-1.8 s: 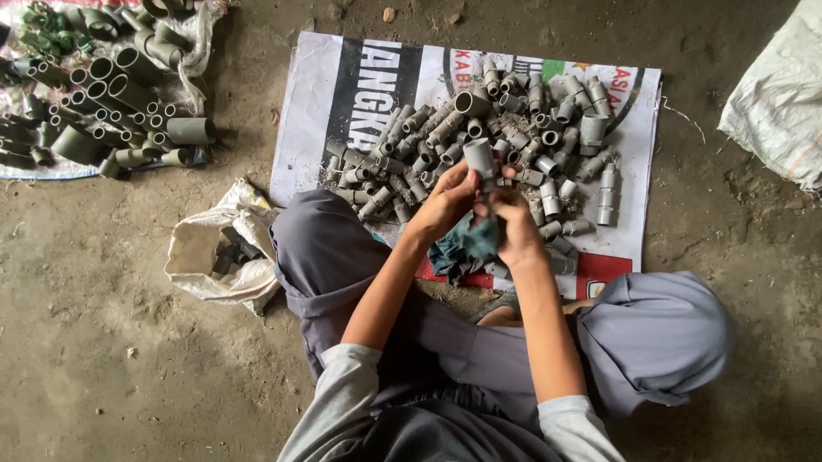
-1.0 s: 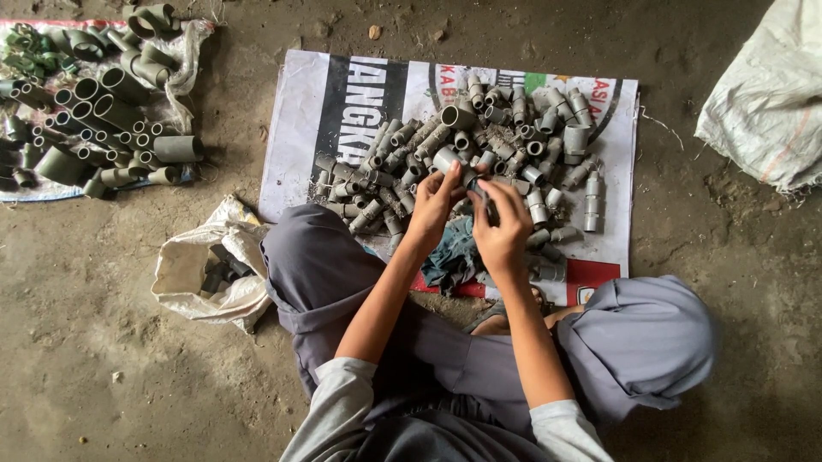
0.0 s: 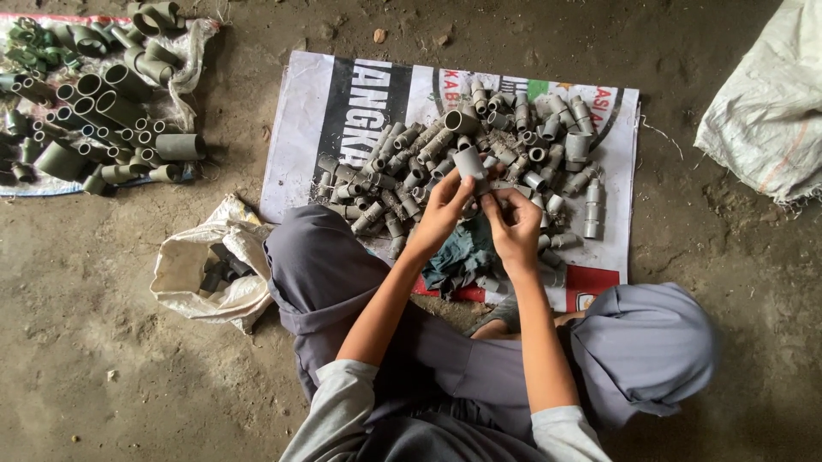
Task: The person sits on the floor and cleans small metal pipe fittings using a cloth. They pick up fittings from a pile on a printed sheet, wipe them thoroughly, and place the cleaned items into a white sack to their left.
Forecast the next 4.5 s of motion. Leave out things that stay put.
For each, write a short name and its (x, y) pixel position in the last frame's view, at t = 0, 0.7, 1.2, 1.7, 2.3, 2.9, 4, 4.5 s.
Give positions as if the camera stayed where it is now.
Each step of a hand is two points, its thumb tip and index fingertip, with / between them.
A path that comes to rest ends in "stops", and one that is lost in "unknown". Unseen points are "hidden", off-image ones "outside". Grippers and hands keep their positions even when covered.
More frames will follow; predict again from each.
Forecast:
teal cleaning cloth: (459, 257) (457, 260) (451, 264) (436, 271) (445, 270) (462, 261) stops
gray pipe fitting: (470, 167) (471, 174) (473, 174) (456, 195) (457, 193) (434, 163) (466, 182) (472, 187)
left hand: (474, 175)/(488, 170) (479, 192)/(482, 180) (480, 200)/(473, 170) (462, 226)/(465, 168) (466, 212)/(465, 172) (433, 167)/(439, 135) (460, 178)/(473, 156) (471, 182)/(478, 158)
right hand: (485, 196)/(483, 203) (471, 204)/(466, 215) (481, 198)/(478, 212) (453, 221)/(448, 235) (470, 212)/(476, 235) (500, 209)/(499, 211) (475, 211)/(478, 202) (489, 207)/(495, 204)

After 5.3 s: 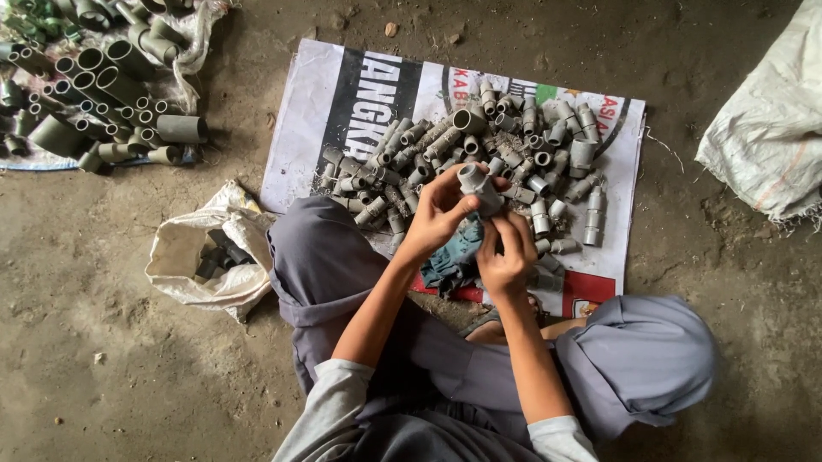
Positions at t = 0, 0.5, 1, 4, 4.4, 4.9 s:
teal cleaning cloth: (453, 254) (443, 262) (421, 305) outside outside (802, 231)
gray pipe fitting: (479, 189) (470, 199) (398, 243) hidden hidden hidden
left hand: (490, 200)/(494, 164) (461, 217)/(474, 187) (382, 271)/(379, 230) (575, 161)/(575, 146) (515, 153)/(494, 149) (465, 176)/(461, 175)
right hand: (487, 213)/(488, 212) (463, 234)/(452, 233) (430, 297)/(417, 285) outside outside outside

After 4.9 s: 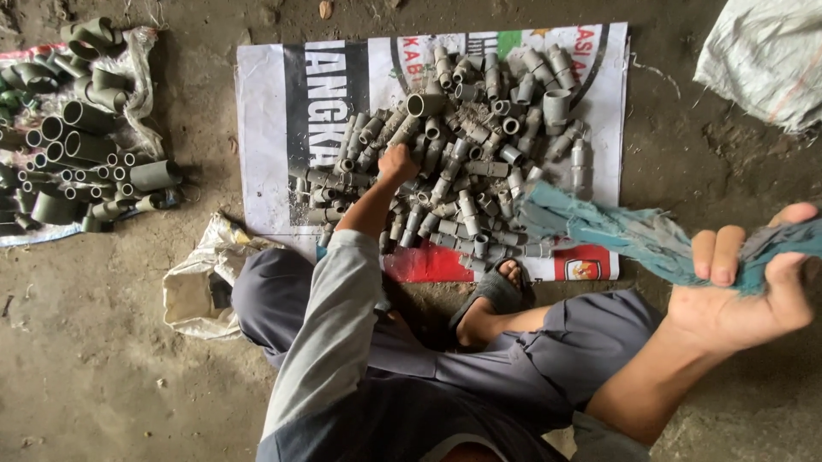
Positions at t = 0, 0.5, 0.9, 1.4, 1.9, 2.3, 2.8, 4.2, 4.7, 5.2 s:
teal cleaning cloth: (661, 240) (660, 260) (554, 294) (427, 311) (398, 283) (405, 271) (438, 267) (402, 278) (403, 271) (390, 275)
gray threaded pipe fitting: hidden (390, 154) (336, 230) (355, 260) (360, 236) (368, 217) (333, 204) (396, 209) (374, 222) (369, 214)
left hand: (411, 162)/(408, 162) (393, 146)/(395, 140) (334, 264)/(328, 202) (334, 287)/(340, 225) (353, 264)/(343, 215) (361, 237)/(365, 202) (341, 217)/(336, 192) (319, 219)/(301, 193) (386, 235)/(363, 209) (370, 222)/(375, 201)
right hand: (788, 253)/(798, 218) (752, 246)/(770, 177) (647, 291)/(605, 264) (429, 286)/(438, 263) (365, 279)/(380, 259) (395, 231)/(395, 225) (464, 234)/(471, 232) (396, 228)/(415, 206) (386, 225)/(390, 207) (373, 236)/(374, 226)

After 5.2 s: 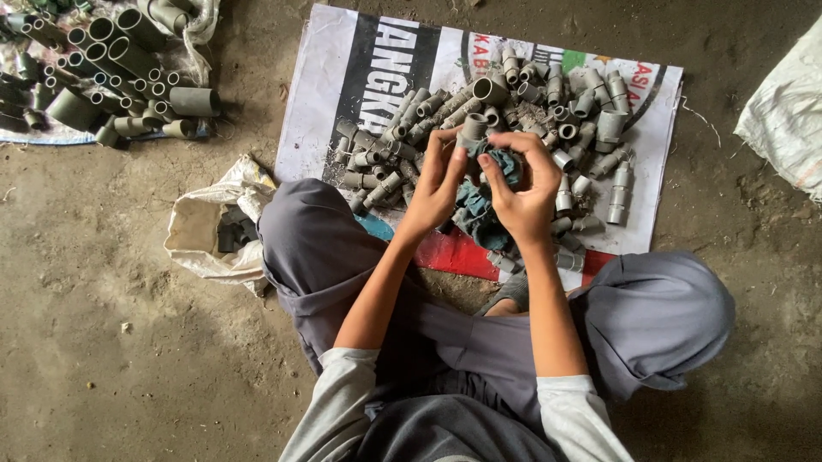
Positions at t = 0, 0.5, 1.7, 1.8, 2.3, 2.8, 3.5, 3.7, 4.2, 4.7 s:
teal cleaning cloth: (487, 199) (498, 197) (482, 209) (480, 207) (468, 207) (474, 206) (476, 208) (474, 209) (470, 208) (519, 192)
gray threaded pipe fitting: (471, 136) (460, 130) (471, 139) (473, 138) (461, 139) (469, 136) (468, 139) (462, 135) (436, 130) (494, 174)
left hand: (460, 154)/(468, 136) (442, 145)/(452, 120) (464, 159)/(470, 134) (455, 155)/(465, 126) (456, 152)/(460, 129) (458, 151)/(462, 129) (445, 152)/(459, 128) (449, 154)/(457, 130) (424, 144)/(432, 109) (491, 191)/(494, 140)
right hand: (482, 150)/(487, 138) (523, 153)/(530, 138) (473, 152)/(485, 143) (477, 150)/(487, 141) (466, 149)/(467, 145) (478, 145)/(479, 144) (485, 153)/(486, 150) (464, 170)/(462, 168) (480, 149)/(481, 148) (565, 137)/(559, 123)

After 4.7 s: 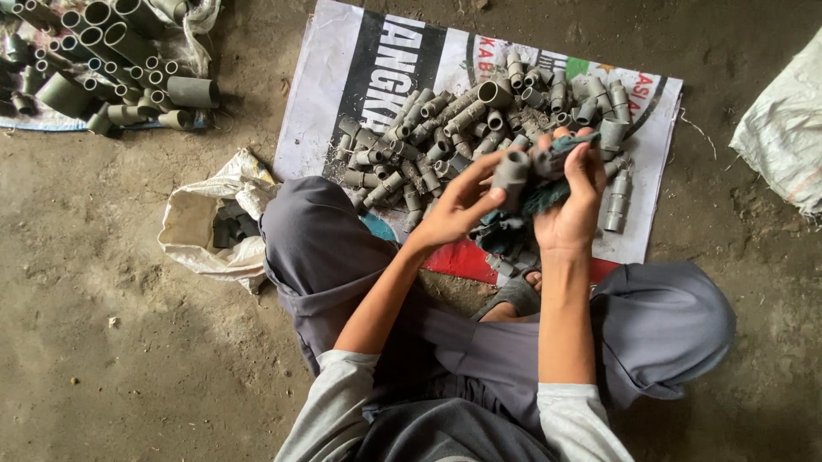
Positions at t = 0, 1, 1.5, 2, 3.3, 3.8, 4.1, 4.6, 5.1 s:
teal cleaning cloth: (533, 199) (493, 213) (494, 206) (481, 222) (492, 204) (484, 221) (500, 219) (503, 208) (514, 208)
gray threaded pipe fitting: (510, 180) (470, 151) (449, 157) (493, 179) (502, 211) (502, 259) (494, 184) (449, 150) (468, 163)
left hand: (506, 197)/(511, 146) (465, 166)/(468, 122) (440, 165)/(455, 117) (487, 202)/(500, 153) (497, 223)/(522, 195) (491, 267)/(524, 252) (486, 198)/(496, 164) (430, 145)/(438, 115) (473, 176)/(474, 139)
right hand: (582, 146)/(576, 131) (505, 169)/(507, 172) (499, 168)/(521, 155) (475, 187)/(482, 169) (503, 168)/(501, 157) (471, 221)/(468, 204) (512, 177)/(510, 162) (515, 163)/(516, 151) (516, 181)/(534, 152)

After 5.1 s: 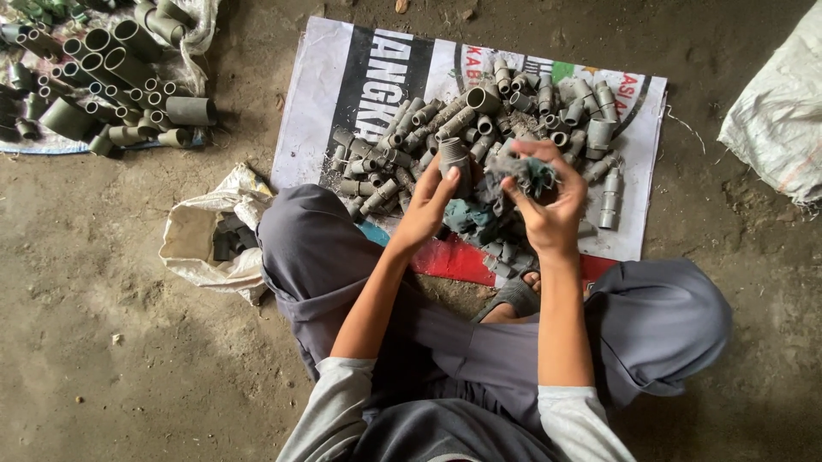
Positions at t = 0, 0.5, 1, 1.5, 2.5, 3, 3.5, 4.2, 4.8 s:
teal cleaning cloth: (498, 203) (496, 213) (502, 196) (491, 195) (479, 235) (463, 235) (465, 236) (475, 239) (481, 240)
gray threaded pipe fitting: (453, 163) (446, 162) (448, 166) (433, 177) (443, 164) (455, 168) (467, 159) (471, 167) (478, 161)
left hand: (459, 175)/(458, 140) (453, 172)/(440, 138) (463, 170)/(459, 142) (458, 177)/(448, 170) (414, 158)/(440, 121) (438, 162)/(452, 125) (451, 168)/(459, 145) (452, 172)/(465, 138) (472, 174)/(469, 130)
right hand: (498, 176)/(514, 147) (496, 176)/(517, 174) (525, 167)/(558, 182) (489, 182)/(540, 138) (510, 211)/(510, 198) (462, 177)/(471, 167) (474, 167)/(480, 161) (481, 171)/(486, 168) (489, 163)/(496, 161)

